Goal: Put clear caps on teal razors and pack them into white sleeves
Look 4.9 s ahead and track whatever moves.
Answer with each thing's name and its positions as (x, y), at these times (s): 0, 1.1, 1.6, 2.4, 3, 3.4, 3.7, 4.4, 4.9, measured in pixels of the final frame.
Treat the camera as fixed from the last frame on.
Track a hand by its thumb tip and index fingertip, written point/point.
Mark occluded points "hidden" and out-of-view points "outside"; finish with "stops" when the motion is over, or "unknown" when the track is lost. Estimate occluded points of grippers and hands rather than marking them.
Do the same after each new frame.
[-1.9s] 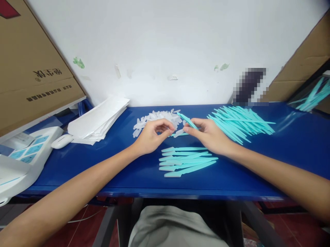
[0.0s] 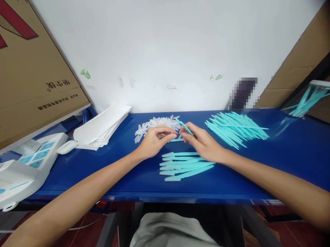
teal razor: (186, 128) (182, 135) (182, 134) (179, 137) (182, 136) (182, 139) (192, 131) (188, 144) (186, 146)
clear plastic cap: (175, 133) (168, 134) (169, 132) (167, 137) (172, 134) (171, 138) hidden hidden hidden
left hand: (178, 136)/(177, 135) (178, 140)/(175, 139) (178, 137)/(171, 136) (179, 138)/(177, 135) (180, 145)/(180, 135) (180, 145)/(178, 140) (176, 146)/(172, 144) (175, 151)/(171, 148) (174, 150)/(170, 148)
right hand: (183, 133)/(183, 137) (180, 139)/(176, 137) (179, 138)/(178, 140) (179, 140)/(176, 142) (181, 140)/(182, 146) (180, 142)/(183, 150) (188, 135)/(181, 126) (192, 145)/(181, 138) (190, 147)/(180, 144)

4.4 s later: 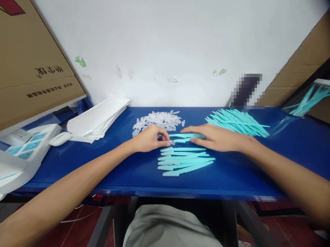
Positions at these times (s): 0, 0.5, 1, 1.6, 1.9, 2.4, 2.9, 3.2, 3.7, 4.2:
teal razor: (187, 140) (185, 141) (180, 142) (182, 138) (181, 139) (180, 143) (185, 143) stops
left hand: (173, 146)/(170, 144) (172, 145)/(169, 143) (174, 145)/(171, 144) (170, 142)/(168, 141) (172, 143)/(169, 142) (159, 129)/(166, 127) (157, 133)/(168, 128) (161, 132)/(165, 130) (162, 134)/(163, 133) (161, 133)/(162, 135)
right hand: (192, 140)/(180, 133) (189, 143)/(179, 139) (185, 142)/(177, 140) (188, 138)/(180, 136) (186, 138)/(178, 137) (182, 140)/(184, 139) (187, 137)/(183, 136) (192, 136)/(190, 137) stops

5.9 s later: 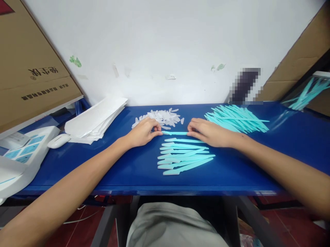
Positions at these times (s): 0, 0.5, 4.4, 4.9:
bunch of capped teal razors: (184, 158) (184, 158) (176, 146) (199, 110)
right hand: (187, 133)/(193, 136) (188, 129)/(191, 132) (185, 140)/(178, 140) (188, 119)/(187, 112)

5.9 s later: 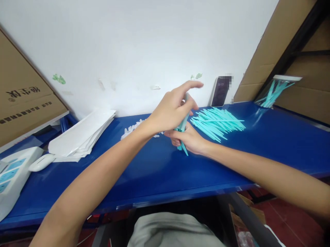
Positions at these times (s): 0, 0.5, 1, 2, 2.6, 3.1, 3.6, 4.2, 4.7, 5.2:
bunch of capped teal razors: (183, 126) (184, 141) (183, 138) (181, 131) (183, 126) (187, 125) (179, 139) (171, 144) (166, 125) (143, 122)
white sleeve: (81, 133) (81, 133) (81, 133) (81, 133) (81, 133) (89, 126) (32, 67) (132, 124) (129, 148) (114, 150)
left hand: (198, 98)/(206, 100) (212, 108)/(219, 104) (221, 114)/(231, 116) (196, 111)/(200, 116) (126, 102)/(124, 98) (109, 124)/(91, 113) (43, 85)/(71, 85) (130, 116)/(135, 115) (130, 149)/(129, 136) (106, 157)/(111, 141)
right hand: (163, 134)/(176, 139) (171, 130)/(176, 136) (172, 128)/(169, 129) (165, 138)/(169, 133) (166, 133)/(178, 139) (170, 132)/(187, 135) (176, 144)/(183, 145) (176, 139)/(177, 141) (175, 122)/(168, 125) (123, 118)/(141, 119)

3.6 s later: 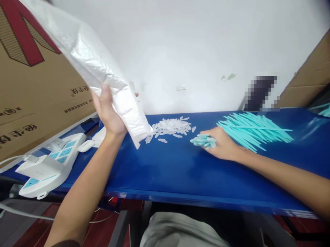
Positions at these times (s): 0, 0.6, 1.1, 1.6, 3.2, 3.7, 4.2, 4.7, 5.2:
bunch of capped teal razors: (205, 141) (194, 145) (192, 125) (175, 119) hidden hidden hidden hidden hidden
white sleeve: (98, 69) (162, 121) (156, 142) (141, 143) hidden hidden outside stops
left hand: (102, 82)/(116, 83) (159, 112)/(162, 113) (157, 143)/(156, 131) (136, 148)/(140, 134) unknown
right hand: (201, 145)/(209, 148) (200, 141)/(201, 143) (202, 123)/(194, 126) (158, 113)/(173, 116) unknown

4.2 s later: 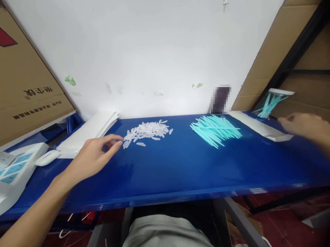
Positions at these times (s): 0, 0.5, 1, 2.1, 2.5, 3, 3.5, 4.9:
bunch of uncapped teal razors: hidden hidden hidden (209, 136) (206, 136) (175, 152) stops
left hand: (123, 143)/(124, 140) (144, 127)/(138, 135) (140, 126)/(134, 134) (135, 125)/(129, 132) (136, 126)/(130, 134) (144, 135)/(137, 142) (158, 146)/(159, 145) (161, 149)/(162, 145)
right hand: (276, 119)/(283, 123) (203, 118)/(204, 120) (217, 128)/(219, 129) (200, 131)/(210, 132) (197, 137)/(207, 138) (177, 157)/(182, 153) (174, 147)/(177, 150) (175, 150)/(179, 151)

